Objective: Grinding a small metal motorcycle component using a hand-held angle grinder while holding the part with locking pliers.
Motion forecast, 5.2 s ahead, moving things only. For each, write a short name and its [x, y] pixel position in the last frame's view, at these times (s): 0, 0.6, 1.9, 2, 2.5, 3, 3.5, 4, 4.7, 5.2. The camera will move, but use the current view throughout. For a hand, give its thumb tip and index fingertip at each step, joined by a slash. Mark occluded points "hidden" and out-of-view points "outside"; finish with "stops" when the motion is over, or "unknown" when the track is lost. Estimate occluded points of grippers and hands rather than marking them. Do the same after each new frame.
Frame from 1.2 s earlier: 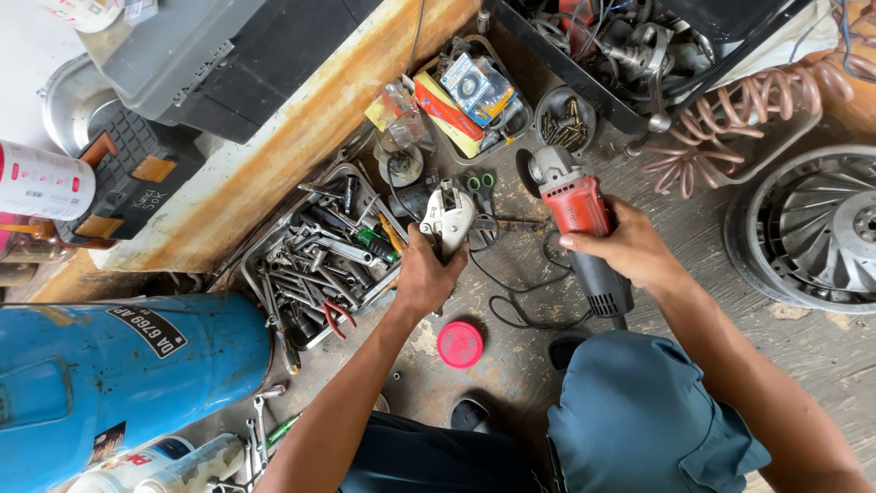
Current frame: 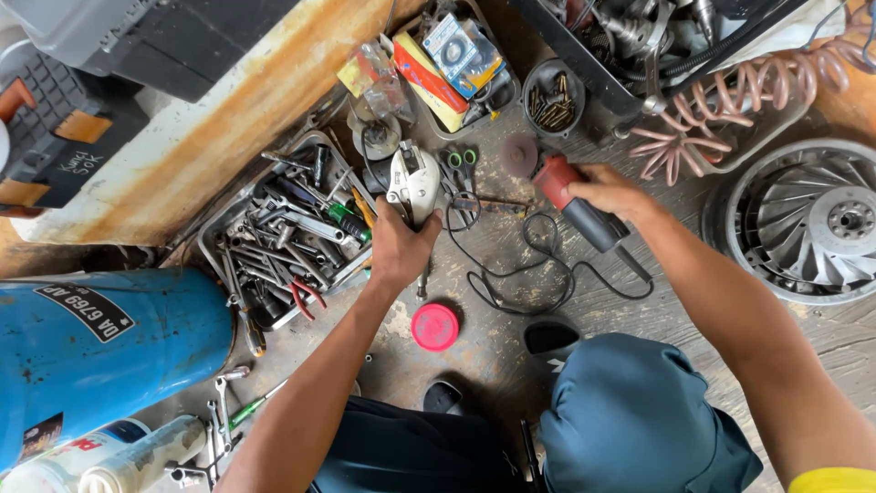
silver locking pliers with small clamped part: [413, 192] [418, 191] [422, 195] [423, 195] [387, 179] [364, 185] [289, 182] [175, 203] [127, 350] outside
round red plastic lid: [434, 327] [434, 327] [434, 327] [434, 327] [434, 327] [431, 331] [424, 309] [401, 186] [320, 269] [320, 408]
small white round container: hidden hidden hidden hidden hidden hidden [340, 394] [340, 394] [340, 394] [318, 401]
left hand: [440, 210]/[405, 212] [448, 212]/[410, 215] [450, 215]/[413, 218] [450, 214]/[414, 216] [427, 189]/[399, 203] [399, 197]/[371, 211] [331, 197]/[304, 205] [220, 208]/[192, 209] [165, 361]/[134, 356] [183, 485]/outside
right hand: [564, 198]/[560, 175] [543, 198]/[547, 173] [563, 194]/[562, 172] [559, 193]/[559, 171] [539, 203]/[531, 196] [459, 353]/[426, 326] [452, 333]/[406, 292] [442, 217]/[379, 157] [366, 293]/[291, 231] [351, 386]/[299, 414]

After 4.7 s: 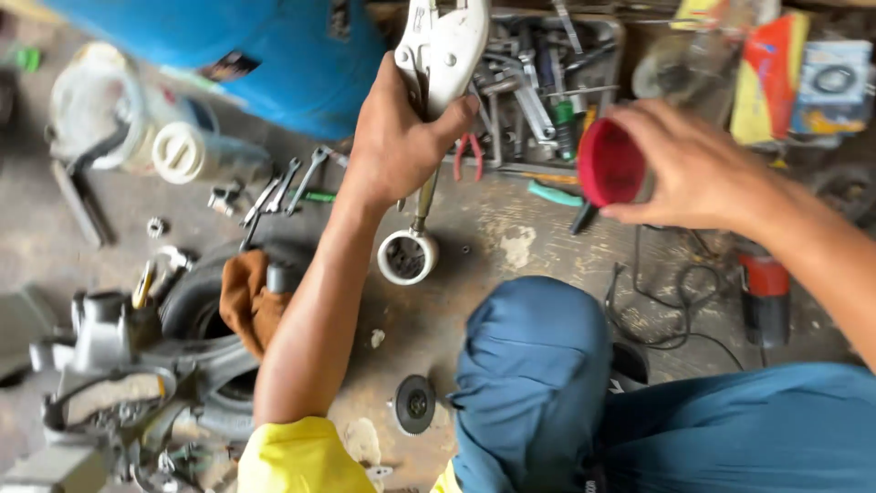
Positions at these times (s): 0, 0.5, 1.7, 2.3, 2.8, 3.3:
silver locking pliers with small clamped part: [443, 62] [269, 205] [381, 177] [383, 172] [410, 170] [491, 130]
round red plastic lid: [612, 164] [392, 242] [476, 220] [490, 195] [496, 195] [524, 201]
small white round container: [407, 256] [388, 233] hidden [480, 197] [487, 197] hidden
left hand: [468, 110]/[430, 71] [307, 210]/[275, 224] [414, 192]/[389, 199] [415, 189]/[389, 194] [437, 189]/[402, 192] [515, 157]/[469, 142]
right hand: [614, 220]/[617, 103] [432, 250]/[375, 230] [489, 249]/[457, 208] [487, 227]/[488, 155] [500, 227]/[491, 163] [564, 198]/[588, 123]

